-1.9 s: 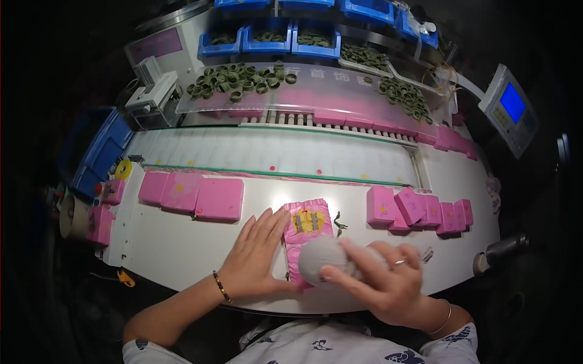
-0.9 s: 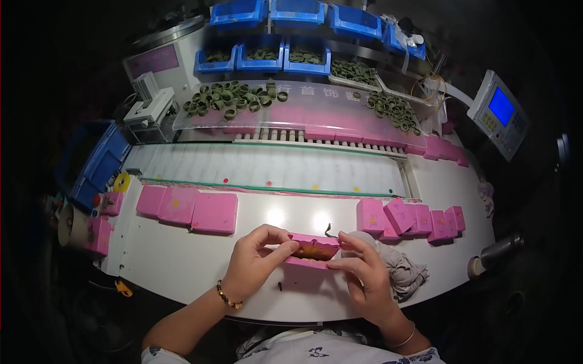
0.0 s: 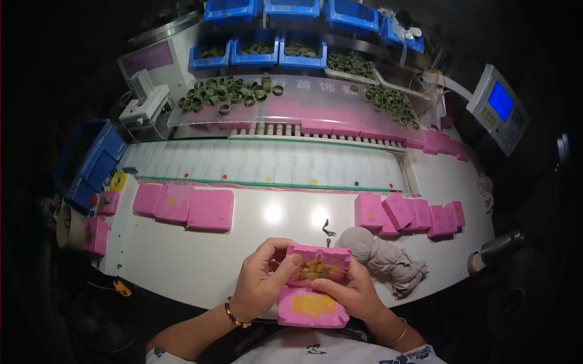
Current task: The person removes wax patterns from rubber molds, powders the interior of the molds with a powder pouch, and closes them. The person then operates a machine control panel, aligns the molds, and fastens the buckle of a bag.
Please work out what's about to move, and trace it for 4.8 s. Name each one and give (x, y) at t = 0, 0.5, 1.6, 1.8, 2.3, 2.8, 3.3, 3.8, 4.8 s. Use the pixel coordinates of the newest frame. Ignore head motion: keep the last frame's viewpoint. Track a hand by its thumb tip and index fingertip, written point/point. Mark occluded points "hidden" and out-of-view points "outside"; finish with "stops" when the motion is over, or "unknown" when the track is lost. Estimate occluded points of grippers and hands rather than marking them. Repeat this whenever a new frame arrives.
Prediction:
pink rubber mold with yellow and grey cavity: (314, 285) (320, 292) (323, 297) (323, 292) (323, 287) (336, 300) (288, 211) (210, 142) (166, 121)
left hand: (298, 262)/(296, 247) (310, 281)/(308, 259) (314, 291)/(311, 260) (304, 280)/(307, 263) (302, 286)/(309, 269) (300, 324)/(318, 286) (300, 236)/(282, 203) (211, 160)/(192, 148) (307, 250)/(310, 216)
right hand: (314, 285)/(317, 260) (320, 292)/(318, 267) (328, 286)/(324, 269) (357, 271)/(327, 264) (329, 295)/(333, 285) (367, 292)/(339, 280) (363, 255)/(371, 221) (449, 210)/(458, 192) (493, 147)/(495, 136)

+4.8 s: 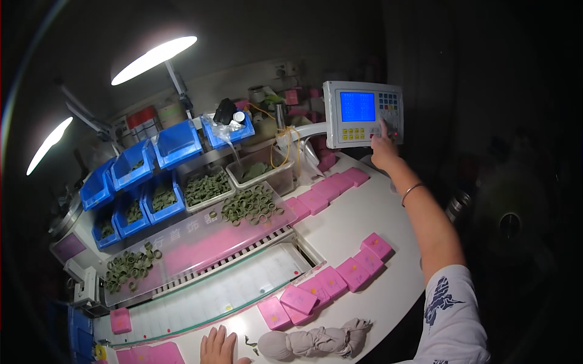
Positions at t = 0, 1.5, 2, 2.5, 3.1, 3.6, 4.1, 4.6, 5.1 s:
row of pink rubber molds: (334, 187) (334, 187) (334, 187) (334, 187) (335, 185) (332, 189) (355, 210) (359, 231) (347, 245)
left hand: (245, 361)/(230, 338) (245, 361)/(231, 340) (177, 346)/(160, 328) (287, 301)/(277, 276) (318, 208)/(305, 196) (323, 211)/(315, 197) (344, 235)/(333, 223) (340, 268)/(332, 248) outside/(155, 342)
right hand: (377, 153)/(374, 140) (361, 182)/(362, 170) (370, 226)/(377, 210) (361, 216)/(369, 199) (352, 182)/(364, 171) (348, 179)/(352, 169) (373, 199)/(377, 187) (384, 219)/(386, 210) (338, 281)/(329, 263)

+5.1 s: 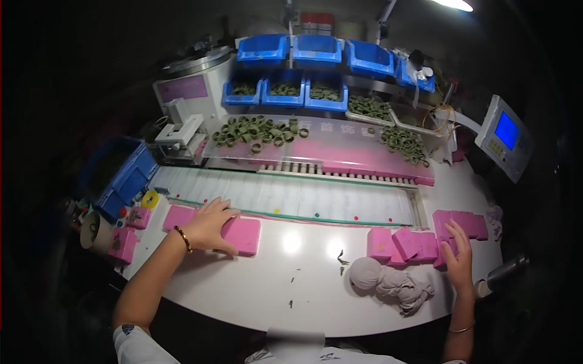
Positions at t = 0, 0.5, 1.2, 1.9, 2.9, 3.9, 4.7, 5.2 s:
pink rubber mold with yellow and blue cavity: (240, 235) (295, 263) (325, 284) (328, 287) (334, 324) (347, 318) (369, 302) (318, 295)
green wax pattern: hidden hidden hidden (320, 273) (321, 322) hidden (280, 247) (300, 253)
left hand: (235, 257)/(234, 214) (291, 272)/(288, 249) (318, 283)/(324, 274) (308, 263)/(311, 262) (329, 292)/(337, 307) (325, 338)/(314, 329) (295, 254)/(302, 257) (304, 266)/(310, 260)
right hand: (445, 246)/(448, 227) (348, 297)/(351, 281) (333, 296)/(330, 287) (340, 299)/(360, 270) (323, 340)/(321, 314) (336, 342)/(343, 325) (374, 294)/(363, 281) (339, 294)/(343, 292)

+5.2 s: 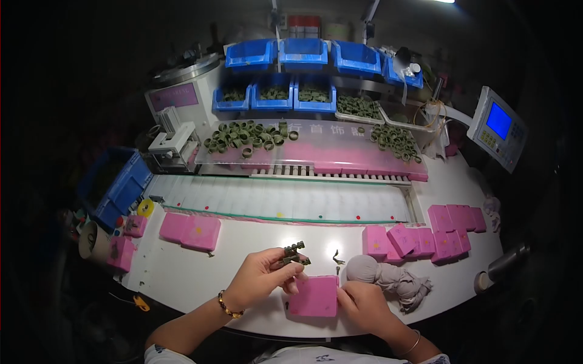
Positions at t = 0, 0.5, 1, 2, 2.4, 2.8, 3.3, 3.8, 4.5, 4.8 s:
pink rubber mold with yellow and blue cavity: (313, 296) (337, 298) (337, 298) (337, 298) (337, 298) (337, 298) (337, 298) (315, 297) stops
green wax pattern: (293, 254) (339, 287) (353, 279) (350, 274) (341, 271) (346, 277) (380, 197) hidden hidden hidden
left hand: (298, 267)/(304, 260) (333, 293)/(341, 287) (333, 294)/(333, 287) (335, 279)/(342, 288) (340, 284)/(339, 285) (336, 287)/(335, 279) (309, 283)/(308, 272) (303, 294)/(297, 273) (305, 326)/(306, 288) (300, 340)/(306, 280)
right hand: (335, 294)/(340, 292) (344, 291)/(343, 279) (346, 290)/(347, 280) (361, 274)/(354, 263) (366, 268)/(374, 250) (351, 284)/(350, 267) (385, 197)/(383, 196) (374, 187)/(370, 177) (332, 321)/(327, 309) (326, 333)/(322, 322)

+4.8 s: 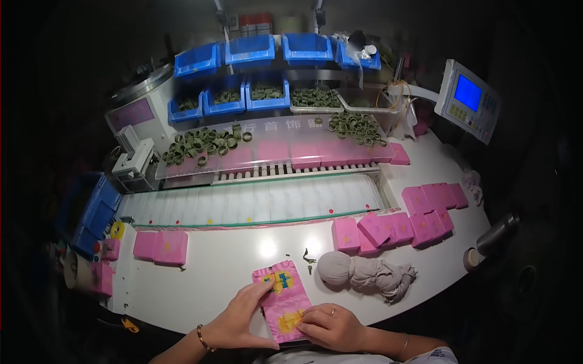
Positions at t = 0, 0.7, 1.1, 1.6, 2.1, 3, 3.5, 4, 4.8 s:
grey cloth powder pouch: (366, 273) (356, 273) (320, 318) (320, 310) (315, 269) (344, 267) stops
pink rubber mold with yellow and blue cavity: (285, 301) (285, 300) (285, 300) (285, 300) (285, 300) (281, 299) (282, 314) (279, 312) (292, 302)
left hand: (280, 345)/(274, 285) (286, 344)/(262, 276) (284, 342)/(260, 276) (283, 345)/(258, 276) (284, 343)/(255, 274) (280, 333)/(243, 267) (275, 289)/(272, 281) (263, 286)/(256, 281) (277, 299)/(285, 289)
right hand: (307, 335)/(300, 326) (357, 287)/(342, 265) (327, 326)/(297, 320) (330, 319)/(299, 310) (324, 282)/(291, 264) (290, 309)/(292, 263) (294, 306)/(300, 272) (299, 301)/(299, 281) (313, 289)/(302, 279)

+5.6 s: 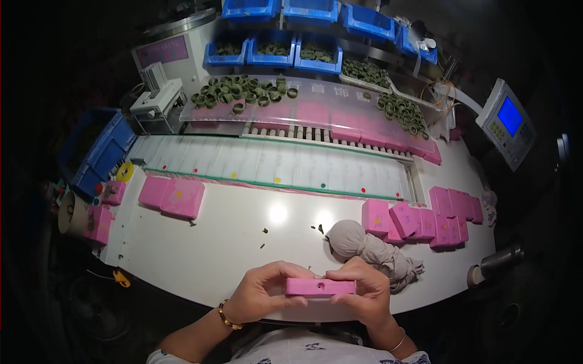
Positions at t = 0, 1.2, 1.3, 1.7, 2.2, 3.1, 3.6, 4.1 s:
pink rubber mold with yellow and blue cavity: (321, 287) (237, 145) (203, 144) stops
pink rubber mold with yellow mark: (183, 197) (183, 197) (183, 197) (199, 200) (316, 269) (306, 280) (312, 268) (306, 273)
second green wax pattern: hidden hidden hidden hidden hidden hidden (326, 276) (317, 262)
left hand: (301, 308)/(311, 279) (246, 161)/(224, 133) (218, 192)/(210, 155) (205, 226)/(199, 182) (307, 282)/(315, 262) (309, 274)/(312, 264) (300, 243)/(301, 231) (296, 288)/(282, 268)
right hand: (328, 302)/(330, 276) (345, 290)/(343, 281) (345, 290)/(342, 282) (344, 290)/(344, 281) (325, 282)/(326, 274) (328, 281)/(324, 273) (323, 300)/(342, 285) (330, 267)/(333, 256)

